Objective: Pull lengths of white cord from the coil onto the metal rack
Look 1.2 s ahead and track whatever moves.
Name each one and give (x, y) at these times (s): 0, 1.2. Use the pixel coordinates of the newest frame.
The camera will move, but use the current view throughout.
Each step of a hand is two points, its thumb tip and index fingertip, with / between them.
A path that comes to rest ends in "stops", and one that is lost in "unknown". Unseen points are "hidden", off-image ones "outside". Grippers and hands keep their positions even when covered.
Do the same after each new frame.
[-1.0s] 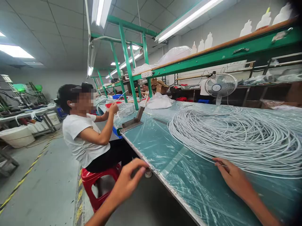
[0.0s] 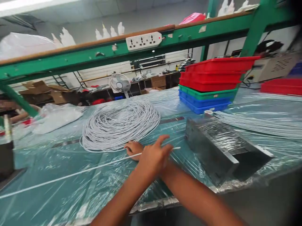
white cord length: (90, 169) (123, 156)
left hand: (169, 148)/(170, 148) (198, 138)/(197, 140)

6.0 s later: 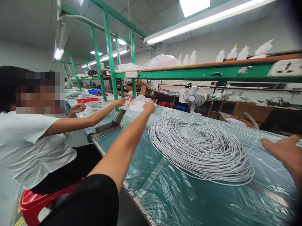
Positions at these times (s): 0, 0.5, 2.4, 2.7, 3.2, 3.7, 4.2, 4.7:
white cord length: hidden hidden (177, 185) (178, 198) (185, 206) (187, 184) (184, 187) (185, 183)
left hand: (163, 104)/(159, 107) (132, 195)/(132, 198) outside outside outside outside outside outside
right hand: (258, 133)/(278, 129) (176, 195)/(177, 196) (184, 188)/(182, 188) stops

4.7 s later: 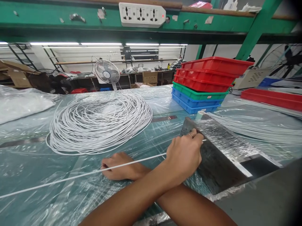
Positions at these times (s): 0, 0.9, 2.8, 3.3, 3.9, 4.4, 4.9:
white cord length: (92, 172) (61, 183) hidden hidden hidden hidden hidden
left hand: (194, 144)/(196, 143) (200, 153)/(200, 142) unknown
right hand: (104, 169)/(106, 169) (99, 169)/(100, 184) unknown

